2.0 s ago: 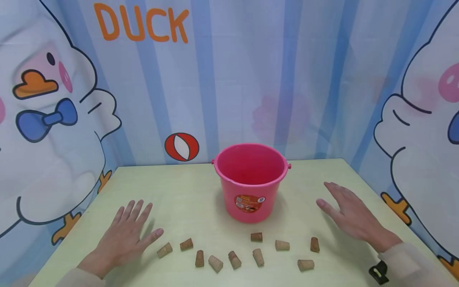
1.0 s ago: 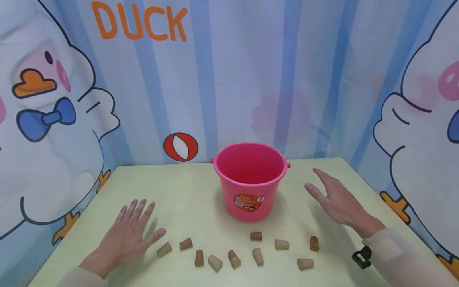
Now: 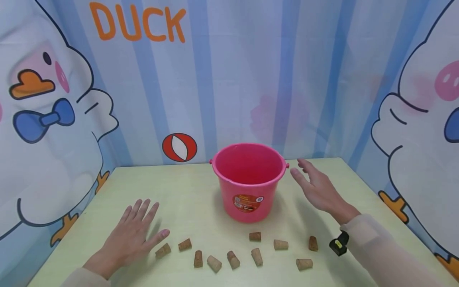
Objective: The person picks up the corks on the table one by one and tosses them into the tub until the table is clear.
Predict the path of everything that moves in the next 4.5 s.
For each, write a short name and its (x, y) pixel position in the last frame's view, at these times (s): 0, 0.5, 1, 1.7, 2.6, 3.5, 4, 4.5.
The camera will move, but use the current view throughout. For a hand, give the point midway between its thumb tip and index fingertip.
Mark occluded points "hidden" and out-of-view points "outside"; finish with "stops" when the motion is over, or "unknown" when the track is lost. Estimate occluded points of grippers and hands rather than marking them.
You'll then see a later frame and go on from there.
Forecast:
pink plastic bucket: (249, 182) (249, 182) (249, 182) (247, 182) (239, 187) stops
right hand: (289, 163) (281, 160) (277, 157) (272, 158) (266, 158) stops

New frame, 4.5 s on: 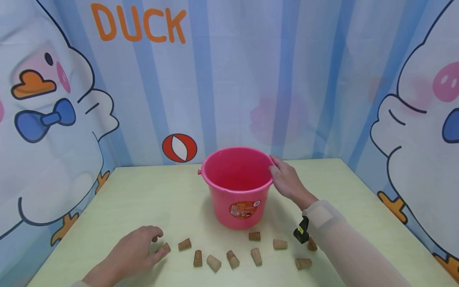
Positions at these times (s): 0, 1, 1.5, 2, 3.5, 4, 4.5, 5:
light tan cork: (165, 250) (164, 249) (165, 248) (168, 240) (183, 223) (188, 217) (194, 212) (198, 205)
left hand: (170, 238) (170, 244) (171, 243) (175, 237) (190, 222) (194, 216) (198, 212) (202, 204)

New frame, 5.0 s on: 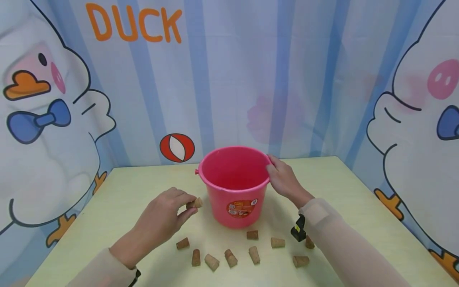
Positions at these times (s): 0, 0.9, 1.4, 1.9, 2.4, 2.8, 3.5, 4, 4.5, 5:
light tan cork: (195, 204) (205, 190) (213, 186) (220, 179) (224, 175) (229, 174) hidden hidden hidden hidden
left hand: (199, 204) (209, 192) (217, 187) (223, 181) (226, 178) (229, 176) (226, 172) (221, 175) (213, 180) (205, 184)

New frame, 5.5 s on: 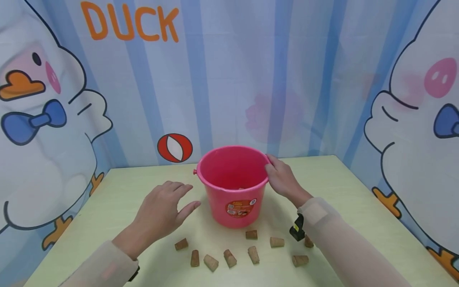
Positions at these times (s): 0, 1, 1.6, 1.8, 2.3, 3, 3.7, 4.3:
left hand: (198, 192) (193, 210) (192, 220) (190, 224) (189, 231) (185, 239) (186, 241) (188, 236)

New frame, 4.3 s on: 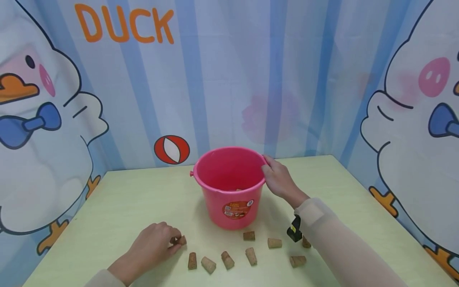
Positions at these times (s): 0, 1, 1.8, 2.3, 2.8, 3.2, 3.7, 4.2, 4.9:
brown cork: (180, 241) (187, 230) (190, 224) (192, 219) (195, 215) (197, 211) (199, 206) (201, 198) (206, 190)
left hand: (185, 238) (192, 228) (195, 224) (197, 220) (199, 216) (201, 212) (202, 207) (206, 200) (210, 191)

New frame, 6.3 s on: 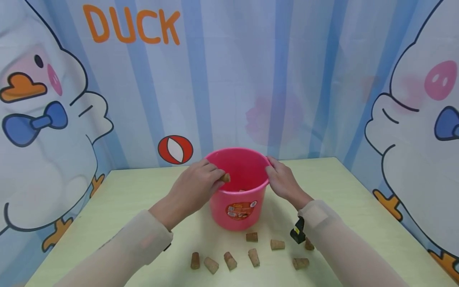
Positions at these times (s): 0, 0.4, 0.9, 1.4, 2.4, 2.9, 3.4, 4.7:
left hand: (226, 179) (226, 180) (226, 177) (220, 179) (211, 191) (207, 199) (205, 206) (199, 227)

